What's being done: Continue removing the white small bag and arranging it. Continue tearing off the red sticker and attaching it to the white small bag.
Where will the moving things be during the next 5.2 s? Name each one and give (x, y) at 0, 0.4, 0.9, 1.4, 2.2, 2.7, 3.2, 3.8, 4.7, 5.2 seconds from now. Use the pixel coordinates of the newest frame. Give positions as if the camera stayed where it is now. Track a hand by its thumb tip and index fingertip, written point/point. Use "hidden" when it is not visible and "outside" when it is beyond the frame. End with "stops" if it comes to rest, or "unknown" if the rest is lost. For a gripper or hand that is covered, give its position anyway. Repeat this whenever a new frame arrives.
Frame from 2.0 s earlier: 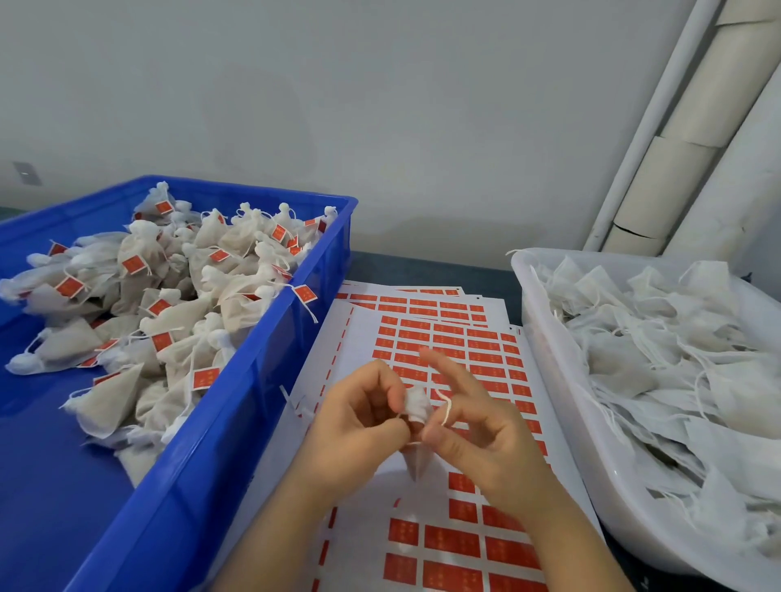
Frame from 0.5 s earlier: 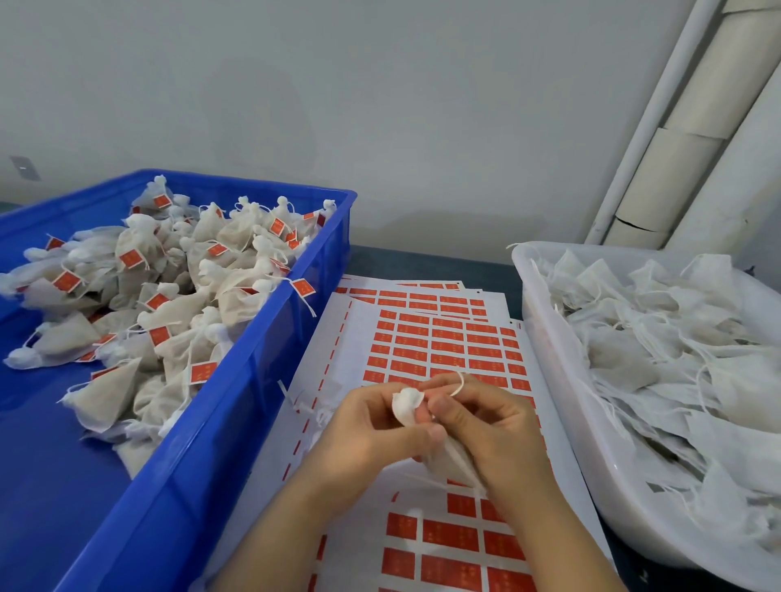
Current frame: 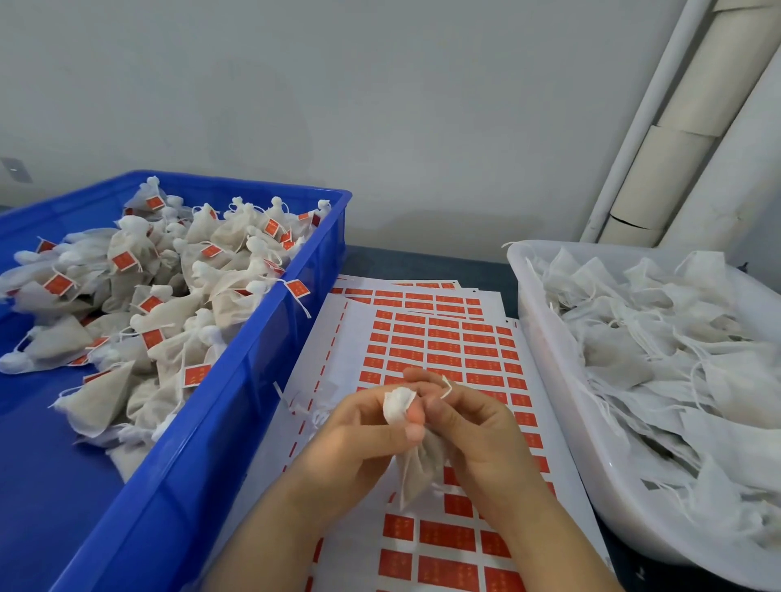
small white drawstring bag: (416, 449) (403, 430) (421, 449) (425, 455) (419, 431) (408, 436) (417, 440) (427, 453) (433, 464) (423, 455)
left hand: (433, 425)/(449, 398) (398, 373)/(428, 363) (424, 387)/(439, 382) (440, 406)/(432, 401) (404, 390)/(414, 404) (404, 392)/(424, 401) (413, 393)/(419, 404) (440, 433)/(428, 423) (428, 463)/(428, 443) (419, 424)/(421, 433)
right hand: (425, 403)/(402, 386) (417, 396)/(407, 374) (430, 401)/(410, 405) (432, 393)/(416, 402) (415, 402)/(429, 394) (400, 416)/(402, 401) (423, 394)/(427, 402) (435, 389)/(437, 379) (417, 407)/(414, 396) (430, 392)/(433, 389)

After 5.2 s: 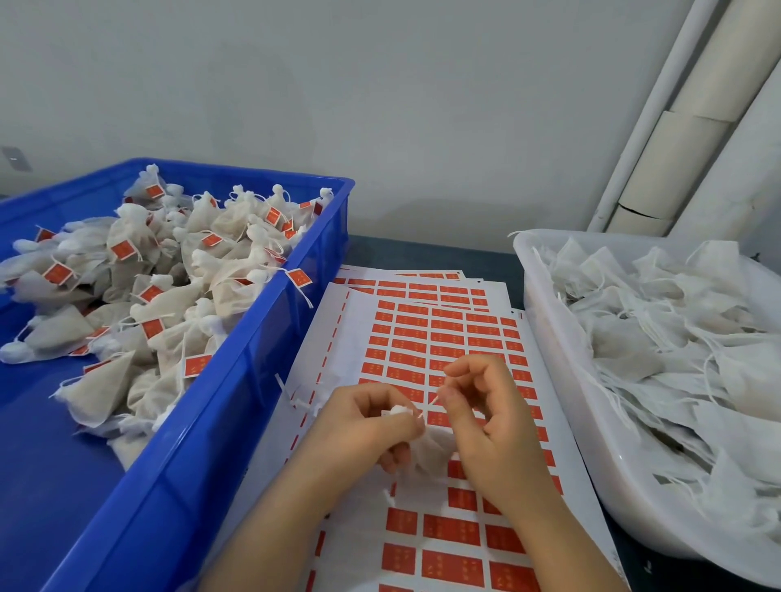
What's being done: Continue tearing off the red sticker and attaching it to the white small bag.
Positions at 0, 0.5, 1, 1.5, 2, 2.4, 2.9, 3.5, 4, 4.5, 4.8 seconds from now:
small white drawstring bag: (427, 447) (414, 454) (398, 429) (403, 426) (379, 417) (345, 396) (357, 401) (357, 405) (360, 406) (361, 408) (369, 415)
sheet of red stickers: (430, 439) (430, 439) (430, 439) (430, 439) (430, 439) (430, 439) (430, 439) (430, 439) (430, 439) (430, 439) (414, 428)
left hand: (423, 416)/(426, 425) (438, 413)/(432, 418) (419, 384)/(415, 369) (413, 392)/(416, 398) (387, 378)/(392, 385) (342, 359)/(347, 357) (358, 366)/(340, 375) (357, 371)/(338, 378) (358, 371)/(360, 367) (360, 369)/(366, 367) (379, 369)/(367, 370)
right hand: (435, 384)/(438, 380) (461, 369)/(472, 376) (423, 399)/(413, 397) (425, 382)/(425, 397) (449, 374)/(444, 376) (436, 376)/(438, 367) (406, 392)/(387, 414) (409, 405)/(377, 405) (402, 411)/(388, 411) (399, 399)/(405, 385) (410, 392)/(421, 369)

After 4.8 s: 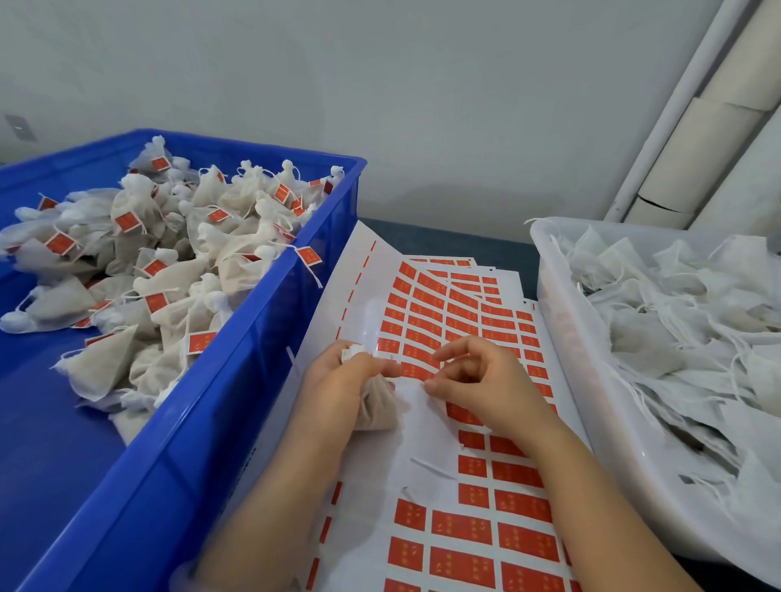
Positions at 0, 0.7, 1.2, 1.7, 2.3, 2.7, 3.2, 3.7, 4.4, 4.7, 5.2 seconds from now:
small white drawstring bag: (376, 400) (383, 409) (384, 394) (375, 390) (401, 413) (398, 411) (415, 416) (425, 427) (421, 427) (425, 423) (430, 403)
sheet of red stickers: (427, 415) (450, 434) stops
left hand: (388, 353)/(376, 354) (377, 355)/(378, 362) (405, 386)/(402, 371) (394, 382)/(391, 368) (432, 407)/(432, 403) (432, 405)/(428, 406) (449, 415)/(452, 400) (439, 419)/(459, 394) (440, 423)/(459, 413) (455, 427)/(465, 395) (437, 397)/(440, 380)
right hand: (419, 379)/(432, 355) (433, 383)/(429, 381) (451, 368)/(435, 357) (480, 379)/(466, 364) (446, 437)/(440, 434) (458, 405)/(460, 408) (471, 388)/(476, 383) (469, 418)/(439, 420) (470, 418)/(464, 443) (467, 418)/(441, 408) (456, 434)/(463, 400)

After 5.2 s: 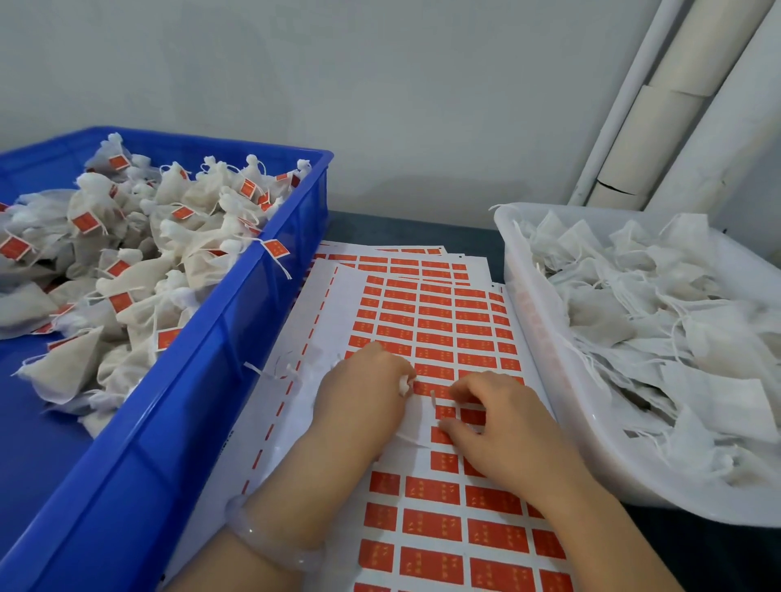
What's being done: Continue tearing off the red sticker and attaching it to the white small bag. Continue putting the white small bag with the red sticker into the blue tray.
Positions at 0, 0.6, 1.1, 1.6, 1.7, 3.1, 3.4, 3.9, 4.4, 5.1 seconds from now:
small white drawstring bag: (404, 386) (380, 378) (378, 378) (422, 375) (418, 372) (368, 358) (376, 351) (358, 349) (367, 356) (366, 353)
sheet of red stickers: (419, 411) (415, 398) (410, 396) (413, 396) (413, 396) (413, 396) (413, 396) (407, 391) stops
left hand: (410, 379)/(413, 363) (411, 398)/(401, 354) (410, 392)/(399, 352) (437, 378)/(442, 350) (433, 371)/(438, 361) (389, 362)/(398, 348) (390, 355)/(403, 342) (374, 347)/(378, 328) (391, 357)/(396, 340) (378, 349)/(388, 335)
right hand: (428, 412)/(434, 380) (417, 388)/(430, 353) (410, 384)/(438, 349) (444, 391)/(445, 364) (449, 387)/(448, 361) (421, 362)/(427, 367) (396, 371)/(406, 360) (399, 348)/(407, 357) (400, 392)/(403, 400) (407, 340)/(414, 356)

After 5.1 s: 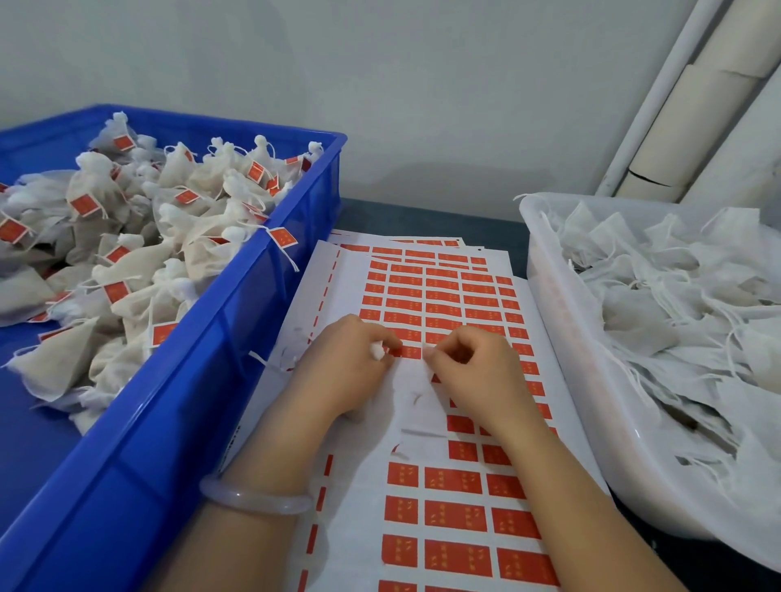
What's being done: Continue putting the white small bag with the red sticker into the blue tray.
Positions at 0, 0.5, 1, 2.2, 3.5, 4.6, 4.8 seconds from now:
small white drawstring bag: (377, 352) (375, 352) (376, 351) (420, 351) (337, 366) (369, 374) (373, 376)
red sticker: (421, 363) (467, 358) (470, 351) (449, 345) (361, 310) (454, 353) (455, 357)
sheet of red stickers: (420, 398) (422, 400) (423, 398) (438, 399) (430, 396) stops
left hand: (390, 349)/(401, 333) (390, 351)/(398, 335) (392, 352)/(398, 335) (434, 335)/(426, 324) (372, 293)/(364, 301) (368, 277)/(403, 274) (370, 291)/(397, 272)
right hand: (422, 340)/(430, 358) (479, 330)/(475, 348) (492, 327)/(484, 341) (470, 321)/(461, 323) (383, 404)/(367, 383) (439, 355)/(416, 350) (446, 352)/(410, 335)

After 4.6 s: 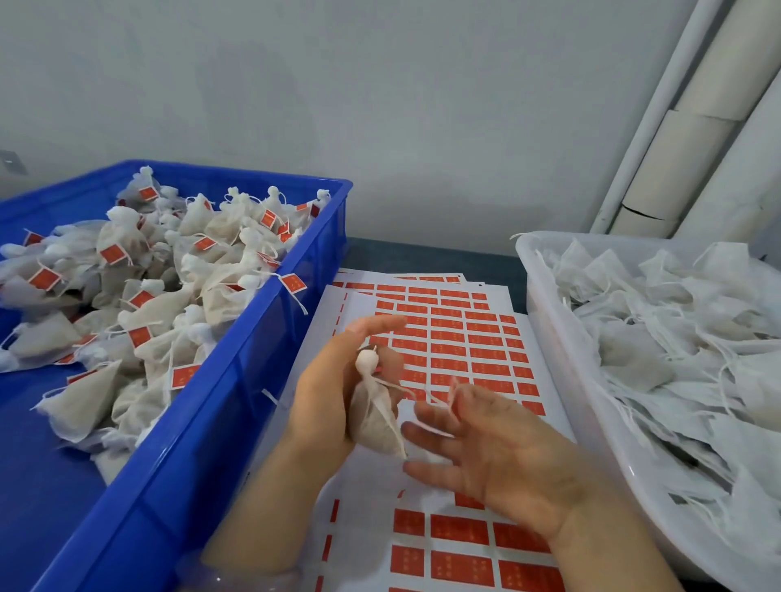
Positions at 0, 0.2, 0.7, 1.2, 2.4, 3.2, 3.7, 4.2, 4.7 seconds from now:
small white drawstring bag: (373, 413) (378, 414) (403, 450) (426, 491) (446, 477) (447, 477) (446, 478) (442, 470) (439, 471)
red sticker: (453, 393) (454, 397) (474, 365) (467, 372) (445, 385) (447, 389) (444, 390) (442, 388) (436, 384)
left hand: (372, 320)/(405, 316) (374, 332)/(399, 315) (433, 358)/(436, 370) (437, 385)/(448, 399) (449, 430)/(468, 360) (449, 432)/(470, 363) (447, 431)/(470, 365) (460, 412)/(458, 346) (434, 390)/(422, 345)
right hand: (438, 395)/(417, 390) (444, 393)/(412, 375) (478, 366)/(455, 346) (473, 371)/(442, 364) (448, 382)/(448, 383) (444, 384)/(452, 383) (443, 384)/(452, 380) (445, 381)/(449, 386) (440, 387)/(441, 386)

